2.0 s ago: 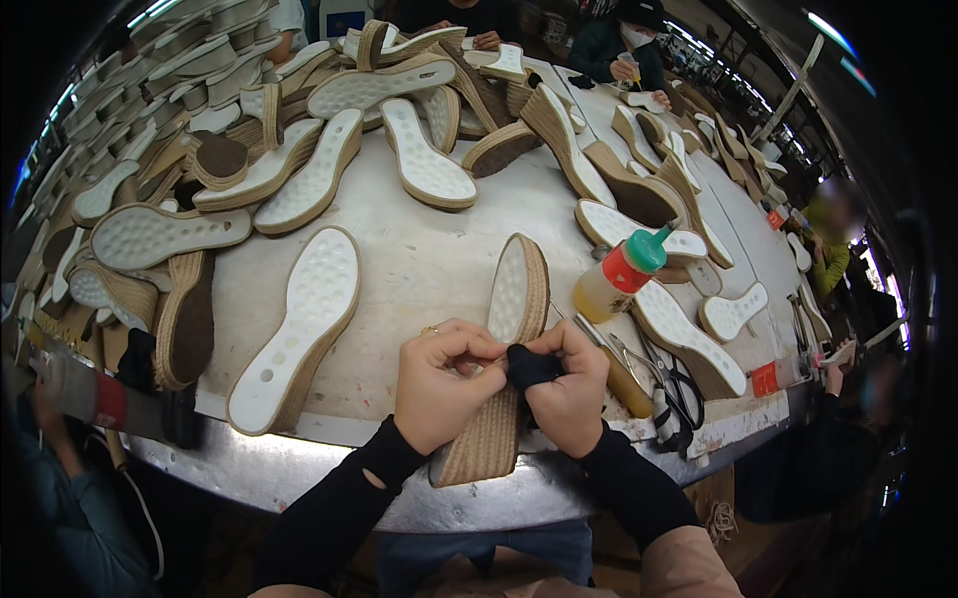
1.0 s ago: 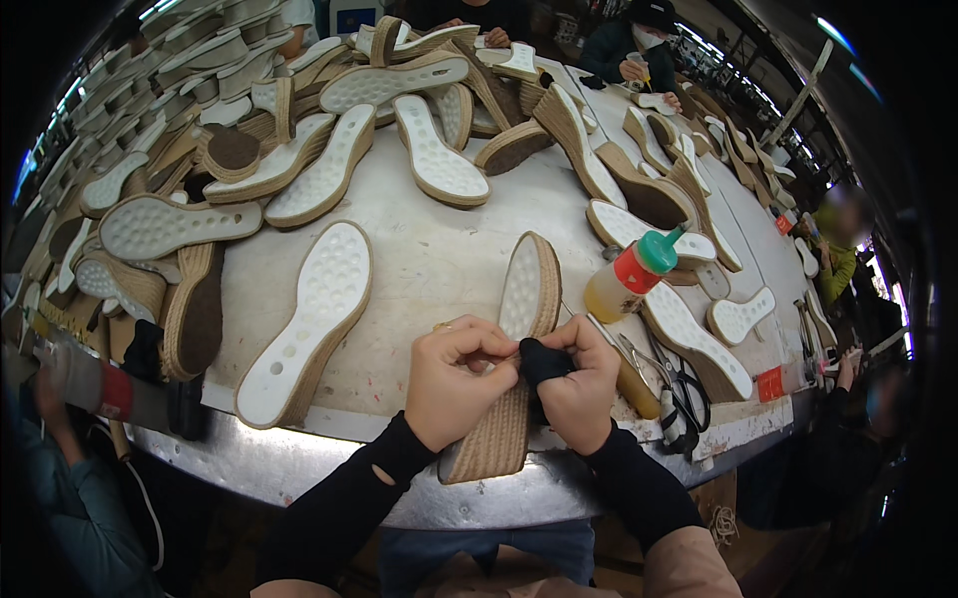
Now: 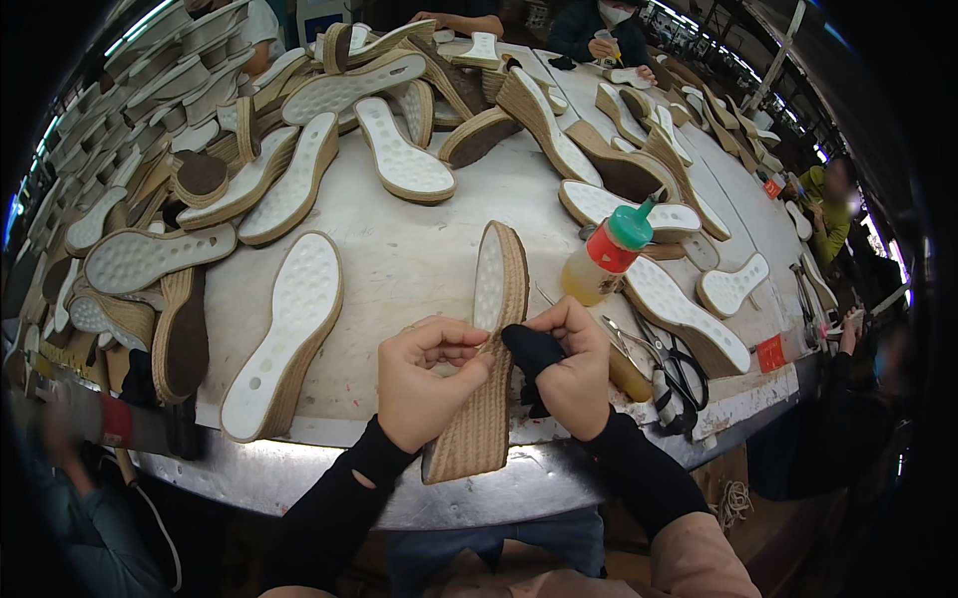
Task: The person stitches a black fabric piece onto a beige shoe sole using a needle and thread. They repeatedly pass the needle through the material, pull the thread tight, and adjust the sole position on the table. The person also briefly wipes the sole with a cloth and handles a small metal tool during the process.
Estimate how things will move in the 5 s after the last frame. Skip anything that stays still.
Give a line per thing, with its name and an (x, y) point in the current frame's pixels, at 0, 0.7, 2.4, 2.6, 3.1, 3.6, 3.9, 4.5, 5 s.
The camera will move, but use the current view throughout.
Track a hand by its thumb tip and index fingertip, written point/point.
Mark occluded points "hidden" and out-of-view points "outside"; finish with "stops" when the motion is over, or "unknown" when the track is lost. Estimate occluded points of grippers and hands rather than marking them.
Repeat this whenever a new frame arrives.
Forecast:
beige wedge shoe sole: (493, 356) (491, 364) (493, 366) (495, 366) (490, 377) (493, 364) (491, 367) (481, 359) (477, 357)
black cloth: (531, 353) (524, 366) (560, 347) (561, 345) (517, 362) (523, 363) (520, 361) (535, 334) (517, 306)
left hand: (484, 362)/(482, 342) (491, 365)/(487, 348) (491, 369)/(488, 349) (486, 372)/(482, 347) (480, 378)/(485, 349) (482, 376)/(486, 349) (483, 373)/(487, 350) (468, 367)/(466, 343) (462, 363)/(460, 348)
right hand: (512, 333)/(527, 333) (503, 352)/(522, 352) (537, 322)/(549, 318) (546, 310)/(554, 309) (499, 352)/(522, 347) (501, 349)/(526, 350) (501, 347)/(524, 351) (542, 306)/(555, 284) (523, 317)/(526, 273)

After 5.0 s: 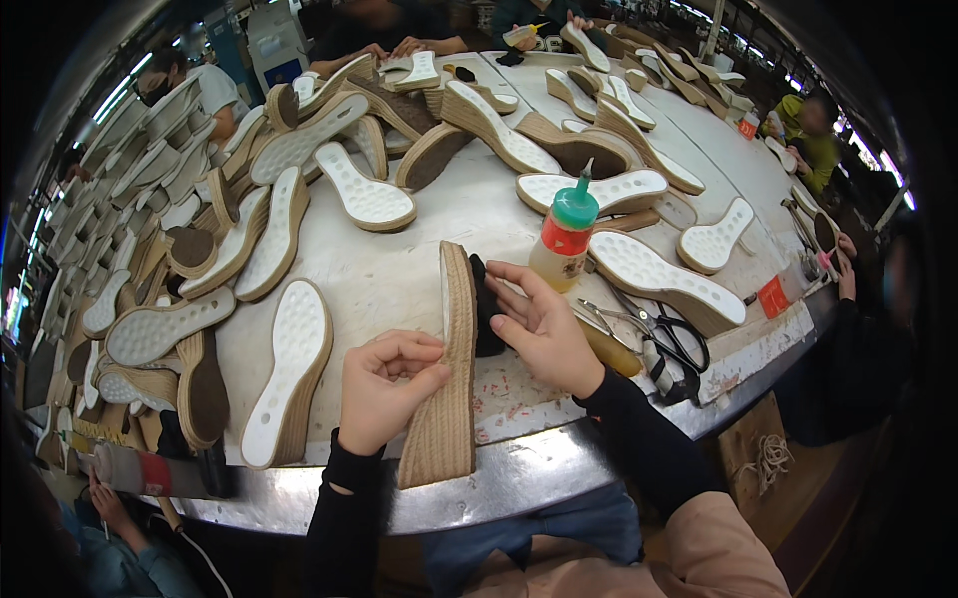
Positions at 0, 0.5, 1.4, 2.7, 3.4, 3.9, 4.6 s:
small metal nippers: (602, 317) (602, 317) (604, 301) (491, 379) stops
right hand: (494, 317)/(489, 276) (590, 280)/(600, 283) (608, 305)/(608, 299) (501, 358)/(506, 400) (495, 363)/(517, 401) (487, 367)/(505, 402) (493, 366)/(508, 403)

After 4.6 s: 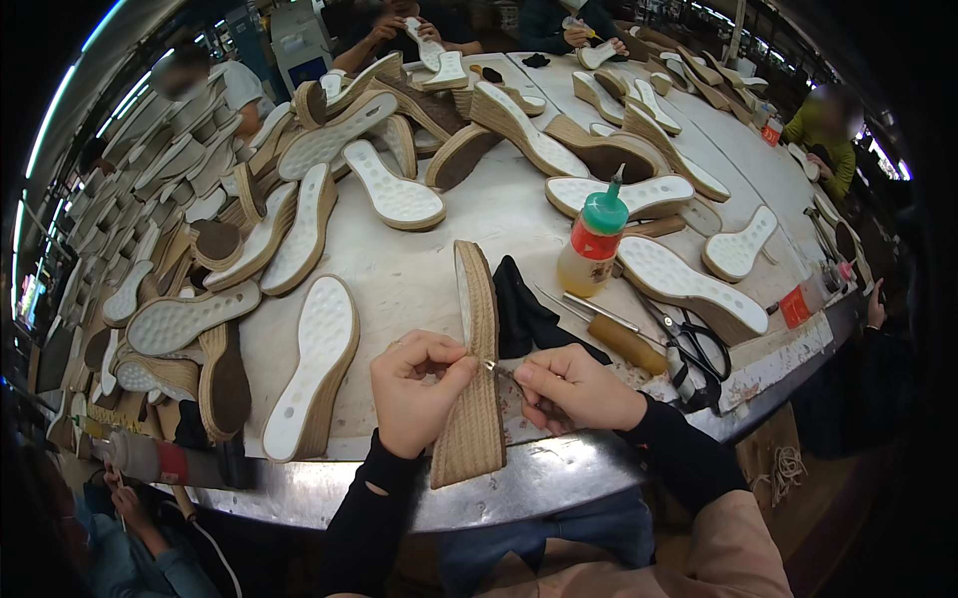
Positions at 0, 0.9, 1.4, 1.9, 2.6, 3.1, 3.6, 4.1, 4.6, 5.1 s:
small metal nippers: (510, 377) (500, 378) (497, 374) (490, 365) (506, 372) (497, 370) (496, 372) (505, 406) (496, 412) (555, 322)
left hand: (469, 362)/(464, 356) (457, 359)/(458, 348) (460, 360)/(463, 349) (461, 367)/(462, 354) (457, 362)/(458, 353) (462, 361)/(461, 354) (455, 357)/(456, 355) (465, 391)/(461, 374) (466, 412)/(475, 402) (414, 333)/(418, 342)
right hand: (520, 367)/(533, 405) (508, 364)/(517, 404) (503, 357)/(514, 399) (496, 364)/(514, 401) (515, 357)/(525, 398) (505, 360)/(523, 400) (503, 364)/(521, 403) (521, 390)/(523, 426) (505, 426)/(530, 421) (572, 338)/(583, 349)

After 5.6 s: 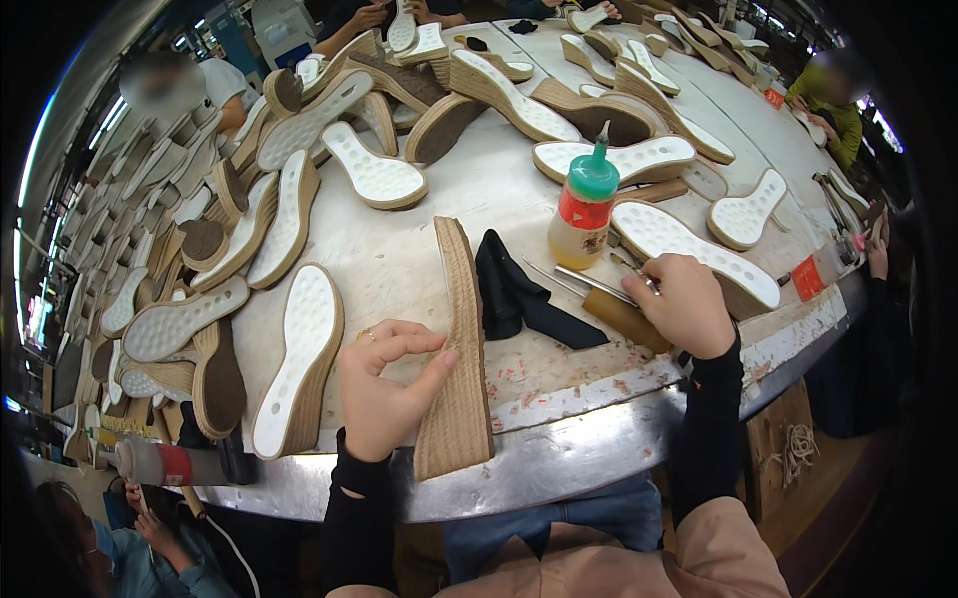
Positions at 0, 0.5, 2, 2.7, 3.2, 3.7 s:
silver-handled awl: (599, 286) (588, 287) (448, 329) (482, 333) (505, 324) (521, 320)
left hand: (449, 359)/(440, 344) (447, 352)/(441, 338) (469, 343)/(460, 339) (464, 344)/(459, 336) (463, 350)/(459, 340) (459, 349)/(453, 343)
right hand: (630, 279)/(648, 289) (622, 279)/(618, 272) (493, 310)/(522, 278) (485, 334)/(512, 310) (495, 329)/(523, 307) (493, 330)/(521, 307)

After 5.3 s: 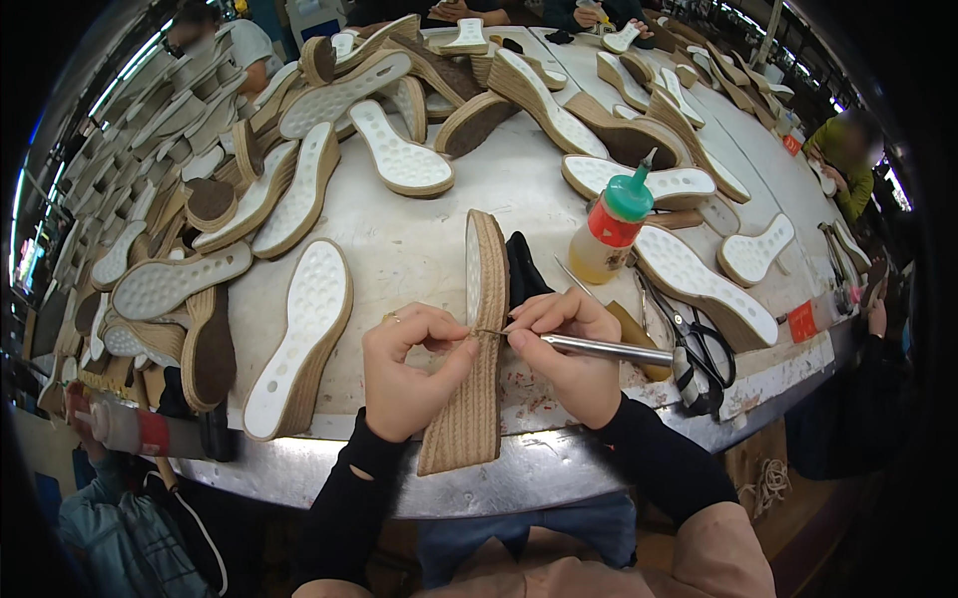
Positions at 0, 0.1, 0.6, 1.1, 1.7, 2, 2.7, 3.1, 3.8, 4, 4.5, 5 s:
silver-handled awl: (588, 347) (587, 331) (575, 330) (599, 330) (582, 323) (580, 321) (581, 336) (581, 332) (599, 277) (598, 286) (581, 319) (581, 327)
left hand: (470, 346)/(463, 338) (467, 339)/(461, 331) (465, 340)/(459, 336) (468, 338)/(460, 335) (474, 351)/(462, 328) (469, 346)/(462, 327) (465, 340)/(463, 305) (467, 338)/(469, 298) (481, 335)/(476, 301) (480, 345)/(470, 301) (473, 348)/(464, 333) (472, 339)/(467, 332)
right hand: (512, 338)/(540, 329) (514, 327)/(541, 320) (506, 330)/(534, 327) (523, 319)/(549, 314) (514, 322)/(533, 317) (510, 321)/(531, 316) (508, 331)/(533, 325) (505, 327)/(527, 319) (532, 293)/(552, 277) (530, 301)/(553, 287) (502, 332)/(532, 313) (504, 330)/(535, 315)

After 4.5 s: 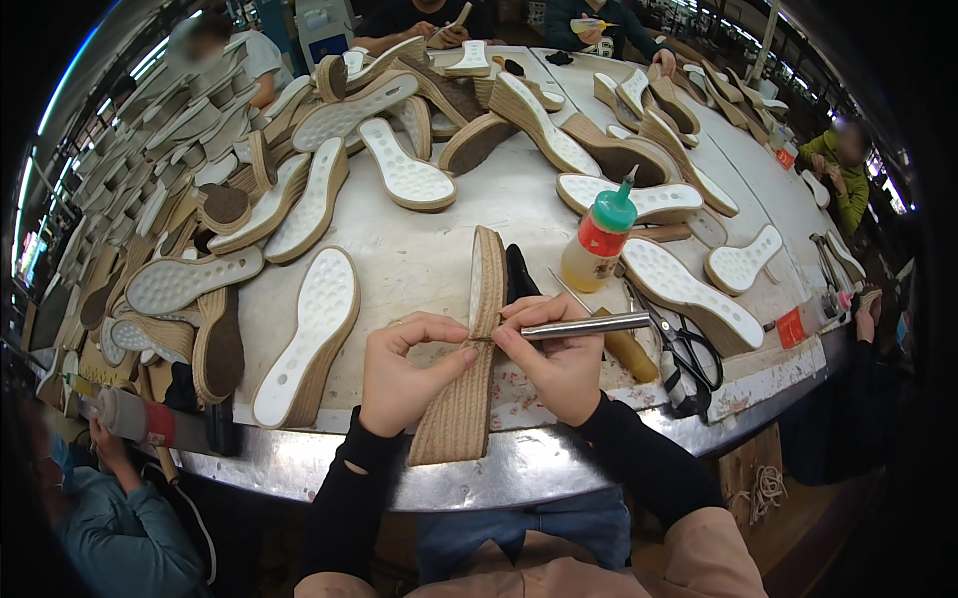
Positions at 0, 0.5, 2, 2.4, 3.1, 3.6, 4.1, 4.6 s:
beige wedge shoe sole: (479, 348) (481, 347) (474, 349) (475, 348) (464, 347) (477, 357) (596, 425) hidden
silver-handled awl: (570, 327) (570, 334) (567, 336) (565, 336) (606, 322) (507, 504) (718, 482) (664, 547)
left hand: (470, 354)/(463, 341) (470, 347)/(465, 340) (463, 347)/(458, 344) (466, 350)/(457, 344) (432, 317)/(445, 321) (453, 335)/(435, 315) (365, 294)/(343, 278) (376, 282)/(363, 264)
right hand: (497, 340)/(525, 322) (499, 337)/(528, 323) (501, 335)/(523, 330) (495, 337)/(516, 335) (564, 277)/(547, 283) (459, 479)/(501, 462) (667, 469)/(708, 442) (657, 553)/(667, 546)

